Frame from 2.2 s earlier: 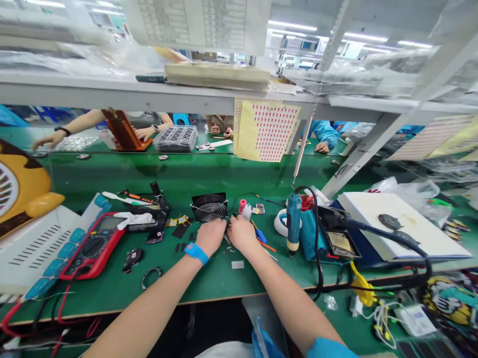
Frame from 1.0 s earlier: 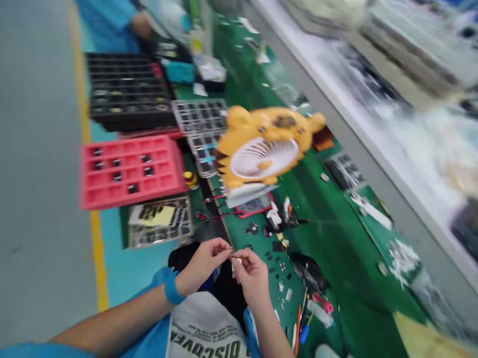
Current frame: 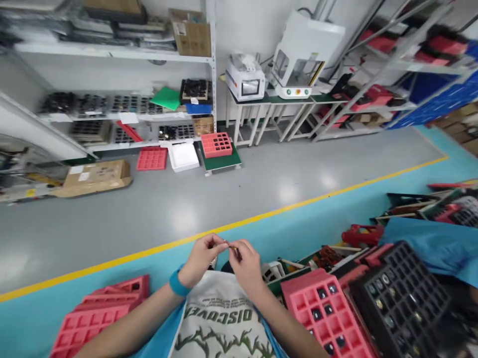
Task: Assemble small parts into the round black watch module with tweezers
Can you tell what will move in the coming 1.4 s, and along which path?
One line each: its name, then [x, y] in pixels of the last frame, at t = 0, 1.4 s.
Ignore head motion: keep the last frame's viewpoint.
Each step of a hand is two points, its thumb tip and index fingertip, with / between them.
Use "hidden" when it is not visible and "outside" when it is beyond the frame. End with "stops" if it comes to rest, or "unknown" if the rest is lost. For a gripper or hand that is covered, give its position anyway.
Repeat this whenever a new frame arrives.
small component with yellow and white film: [232, 249] [388, 125]
left hand: [228, 245]/[221, 246] [387, 124]/[383, 123]
right hand: [231, 249]/[228, 248] [387, 124]/[384, 125]

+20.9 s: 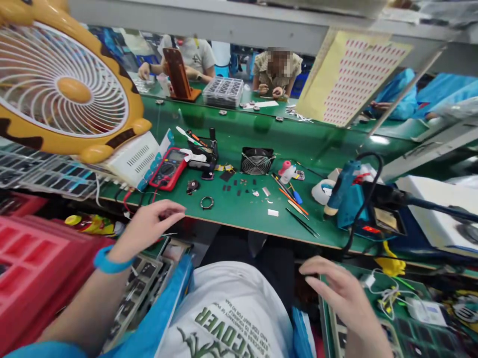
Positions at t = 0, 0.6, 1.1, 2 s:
round black watch module: [193, 186] [194, 184] [231, 179] hidden
black watch bezel ring: [207, 203] [208, 198] [295, 185] hidden
right hand: [314, 289]/[314, 283] [209, 215]/[203, 209] [276, 211]/[262, 225] unknown

